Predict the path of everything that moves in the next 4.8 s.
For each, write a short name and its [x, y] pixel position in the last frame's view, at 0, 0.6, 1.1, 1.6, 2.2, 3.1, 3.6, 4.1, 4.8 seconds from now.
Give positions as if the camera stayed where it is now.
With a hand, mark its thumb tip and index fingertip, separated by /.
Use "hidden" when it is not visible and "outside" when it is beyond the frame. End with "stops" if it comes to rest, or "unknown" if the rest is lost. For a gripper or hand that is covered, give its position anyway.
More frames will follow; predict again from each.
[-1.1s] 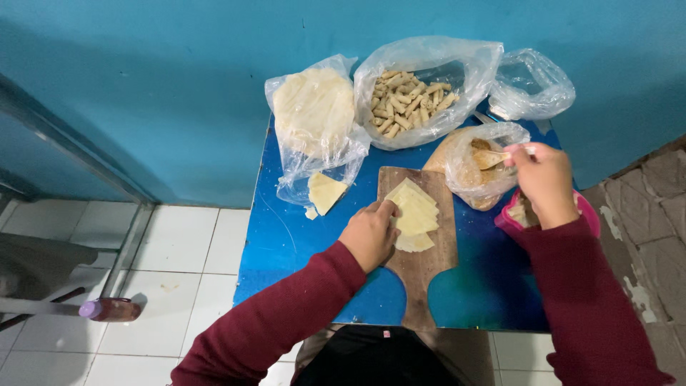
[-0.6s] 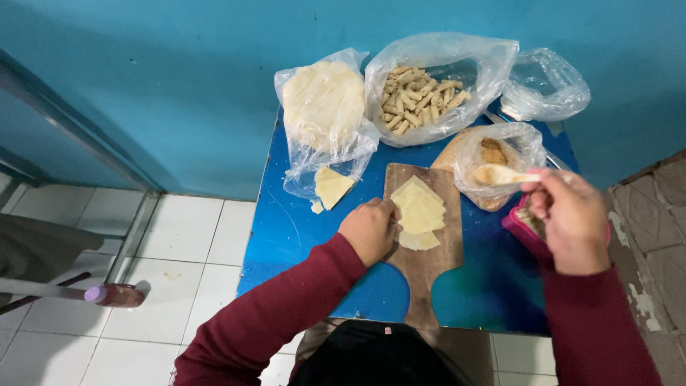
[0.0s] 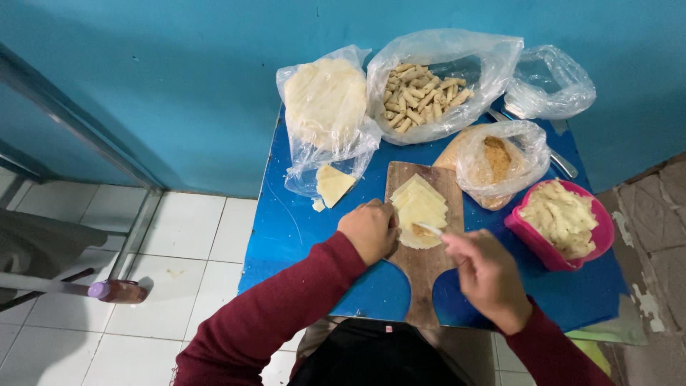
small white plastic spoon: [430, 228] [498, 171] stops
pale triangular pastry wrapper: [419, 233] [424, 233] [420, 235] [418, 237] [420, 229] [419, 224] [419, 217] [420, 215] [415, 204]
left hand: [397, 231]/[391, 225] [409, 229]/[407, 221] [412, 227]/[415, 221] [410, 234]/[418, 224] [413, 236]/[409, 229] [414, 226]/[411, 224] [414, 219]/[416, 214] [411, 220]/[411, 216] [406, 217]/[409, 197]
right hand: [452, 250]/[445, 236] [494, 186]/[517, 157] [430, 236]/[436, 233] [436, 235]/[434, 223] [427, 232]/[427, 229] [427, 228]/[427, 227] [426, 224]/[428, 218] [423, 221]/[426, 217] [420, 216]/[419, 201]

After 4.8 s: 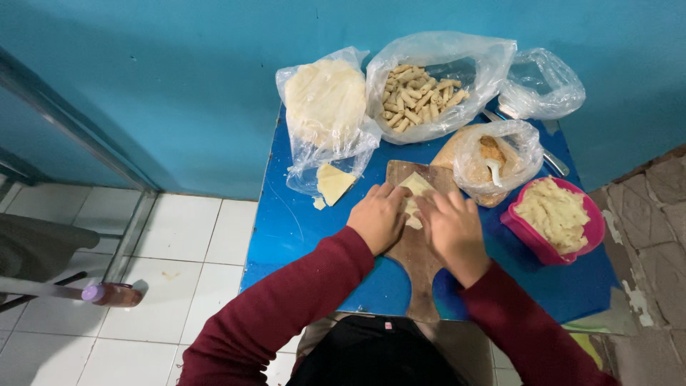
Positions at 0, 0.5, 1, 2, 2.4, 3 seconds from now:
small white plastic spoon: [493, 168] [493, 168] [493, 168] [517, 162] [478, 188] [432, 219]
left hand: [404, 215]/[407, 195] [406, 217]/[406, 197] [406, 217]/[403, 201] [403, 217]/[397, 202] [401, 202]/[392, 203] [399, 214]/[392, 209]
right hand: [418, 214]/[417, 199] [439, 137]/[441, 122] [493, 192]/[507, 165] [539, 137]/[529, 141] [507, 177]/[497, 179] [447, 238]/[437, 232]

